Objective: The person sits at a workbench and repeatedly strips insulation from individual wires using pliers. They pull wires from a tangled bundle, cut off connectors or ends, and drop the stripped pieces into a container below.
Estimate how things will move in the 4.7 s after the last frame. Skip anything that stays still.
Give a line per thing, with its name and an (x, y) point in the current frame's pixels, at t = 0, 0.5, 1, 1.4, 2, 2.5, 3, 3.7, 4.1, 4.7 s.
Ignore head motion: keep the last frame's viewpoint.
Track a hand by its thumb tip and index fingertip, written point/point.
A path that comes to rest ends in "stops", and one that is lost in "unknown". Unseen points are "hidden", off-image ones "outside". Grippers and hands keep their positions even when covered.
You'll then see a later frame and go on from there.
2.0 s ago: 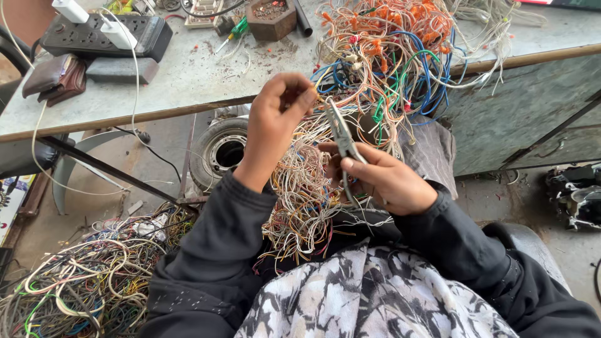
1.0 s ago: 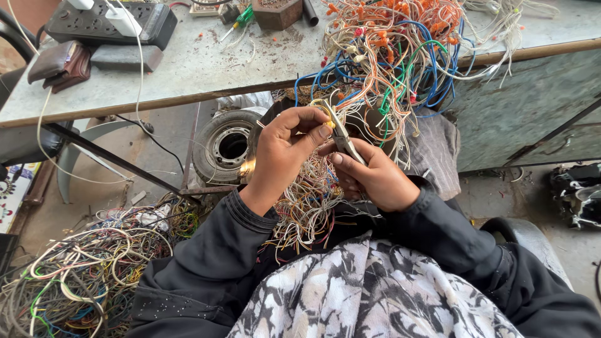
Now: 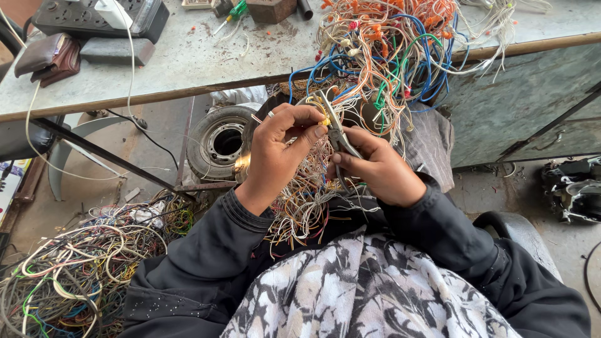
metal long-nose pliers: (338, 137) (338, 138) (343, 138) (339, 134) (330, 127) (321, 147) (336, 139) (341, 128) (334, 128) (329, 134)
short wire with yellow connector: (325, 122) (329, 130) (334, 137) (298, 101) (285, 110) (294, 122) (321, 128) (322, 131) (319, 125) (315, 117)
left hand: (323, 129)/(319, 119) (328, 137)/(326, 125) (332, 143)/(332, 130) (293, 105)/(293, 96) (275, 105)/(288, 87) (287, 127)/(302, 98) (315, 137)/(329, 105) (323, 148)/(332, 129) (322, 136)/(329, 126) (314, 128)/(323, 115)
right hand: (336, 158)/(325, 140) (338, 157)/(325, 131) (331, 156)/(327, 150) (338, 152)/(333, 145) (348, 148)/(340, 132) (340, 168)/(332, 148) (342, 161)/(341, 137) (341, 158)/(349, 139) (340, 147)/(337, 140) (334, 161)/(330, 145)

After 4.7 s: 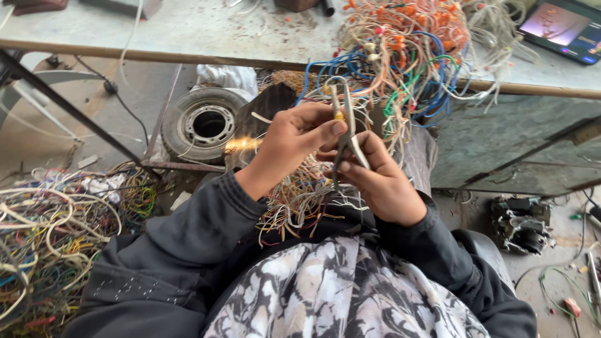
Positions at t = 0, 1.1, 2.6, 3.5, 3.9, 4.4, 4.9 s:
metal long-nose pliers: (347, 137) (355, 133) (420, 108) (397, 120) (352, 138) (350, 141) (347, 142)
tangled bundle of thin white and orange wires: (300, 186) (300, 186) (315, 152) (308, 182) stops
short wire with yellow connector: (339, 116) (310, 106) hidden hidden hidden hidden hidden
short wire with yellow connector: hidden hidden hidden (367, 118) (353, 105) (335, 89) (333, 109)
left hand: (338, 127)/(345, 116) (308, 102)/(322, 99) (288, 198)/(295, 186) (358, 133)/(361, 133) (337, 123)/(349, 105) (319, 103)/(324, 91) (329, 117)/(328, 102)
right hand: (346, 164)/(345, 147) (362, 151)/(352, 153) (389, 141)/(402, 126) (370, 159)/(384, 147) (343, 169)/(349, 147) (349, 156)/(349, 147) (347, 159)/(344, 151)

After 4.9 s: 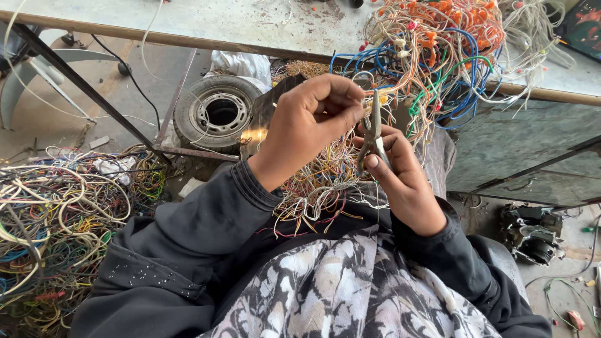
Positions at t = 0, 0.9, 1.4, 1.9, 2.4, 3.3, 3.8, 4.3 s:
metal long-nose pliers: (373, 139) (398, 134) (381, 132) (384, 133) (386, 135) (387, 136) (386, 138) (392, 136)
short wire with yellow connector: (364, 103) (391, 131) hidden hidden hidden (383, 129) hidden hidden
left hand: (359, 111)/(360, 96) (379, 136)/(383, 126) (361, 138)/(365, 131) (371, 134)/(376, 117) (368, 139)/(382, 122) (373, 126)/(377, 125) (383, 137)/(385, 127) (383, 130)/(380, 123)
right hand: (372, 158)/(369, 148) (390, 155)/(381, 147) (384, 149)/(374, 134) (387, 151)/(374, 132) (389, 150)/(376, 138) (399, 147)/(368, 151) (391, 149)/(369, 141) (398, 146)/(377, 157)

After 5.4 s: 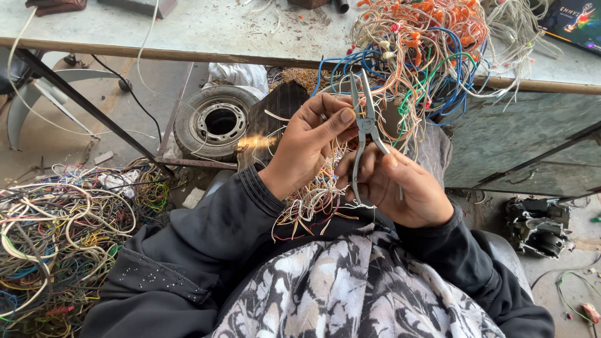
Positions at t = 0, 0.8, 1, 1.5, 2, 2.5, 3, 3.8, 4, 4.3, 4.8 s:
metal long-nose pliers: (366, 126) (374, 138) (375, 133) (372, 137) (378, 135) (394, 123) (405, 107) (455, 104) (490, 116) (500, 101) (511, 114)
tangled bundle of thin white and orange wires: (317, 186) (317, 186) (317, 186) (317, 186) (317, 186) (317, 186) (317, 186) (317, 186) (317, 186) (314, 162) (339, 135)
short wire with yellow connector: (357, 115) (366, 123) (367, 121) (365, 127) (368, 125) (318, 119) (324, 78) hidden hidden hidden hidden
left hand: (343, 114)/(347, 111) (349, 119)/(353, 117) (355, 128)/(354, 125) (350, 129)/(352, 127) (354, 121)/(364, 120) (309, 84)/(316, 87) (308, 84)/(316, 79) (278, 71)/(271, 69) (301, 67)/(292, 68) (364, 137)/(355, 76) (321, 87)/(331, 46)
right hand: (394, 155)/(365, 170) (402, 148)/(385, 191) (401, 147)/(376, 180) (394, 152)/(378, 180) (400, 141)/(390, 184) (414, 135)/(383, 180) (425, 116)/(411, 154) (472, 124)/(451, 166) (502, 131)/(482, 170) (504, 132)/(486, 173) (529, 130)/(500, 173)

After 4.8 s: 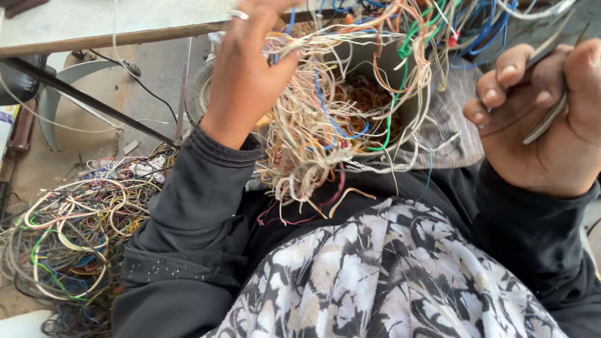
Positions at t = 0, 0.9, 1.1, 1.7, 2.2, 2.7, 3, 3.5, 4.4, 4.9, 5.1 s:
metal long-nose pliers: (556, 42) (578, 25) (585, 23) (592, 14) (525, 40) (432, 65) (398, 85) (362, 114) (360, 111) (365, 107) (370, 108)
tangled bundle of thin white and orange wires: (315, 117) (348, 93) (330, 96) (307, 190) stops
short white wire with connector: hidden hidden hidden hidden (419, 80) (410, 82) (364, 40) (348, 38) (353, 90) (353, 96) (361, 95)
left hand: (298, 52)/outside (408, 115)/(422, 48) (430, 114)/(426, 39) (400, 107)/(401, 104) (397, 87)/(412, 76) (404, 85)/(408, 54) (347, 46)/(349, 30) (340, 39)/(329, 31) (349, 94)/(344, 81) (347, 99)/(345, 85) (353, 101)/(349, 89)
right hand: (583, 61)/(541, 126) (599, 60)/(547, 127) (599, 59)/(549, 126) (600, 53)/(550, 117) (531, 75)/(496, 120) (431, 100)/(404, 99) (410, 124)/(379, 130) (374, 157)/(344, 159) (375, 165)/(343, 160) (388, 124)/(359, 151) (393, 117)/(381, 159)

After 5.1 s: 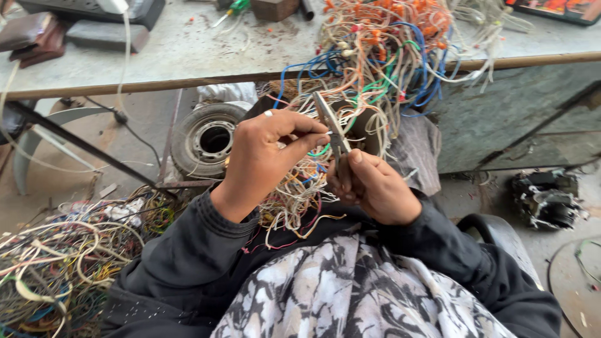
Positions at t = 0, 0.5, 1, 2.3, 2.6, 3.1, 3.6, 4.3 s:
metal long-nose pliers: (339, 145) (337, 145) (341, 148) (350, 131) (369, 125) (416, 111) (462, 100) (456, 103)
tangled bundle of thin white and orange wires: (299, 186) (299, 186) (299, 186) (299, 186) (299, 186) (260, 178) (270, 141) (281, 161)
short white wire with connector: (329, 133) (327, 132) (329, 133) (321, 125) (280, 115) hidden hidden hidden
left hand: (323, 137)/(320, 129) (321, 132)/(318, 123) (321, 135)/(319, 127) (316, 129)/(313, 119) (272, 116)/(270, 109) (292, 147)/(287, 142) (343, 149)/(354, 133) (298, 148)/(274, 100)
right hand: (357, 152)/(350, 185) (352, 158)/(328, 171) (349, 166)/(321, 162) (360, 146)/(346, 171) (375, 146)/(353, 167) (428, 136)/(397, 164) (476, 136)/(435, 169) (464, 137)/(433, 169)

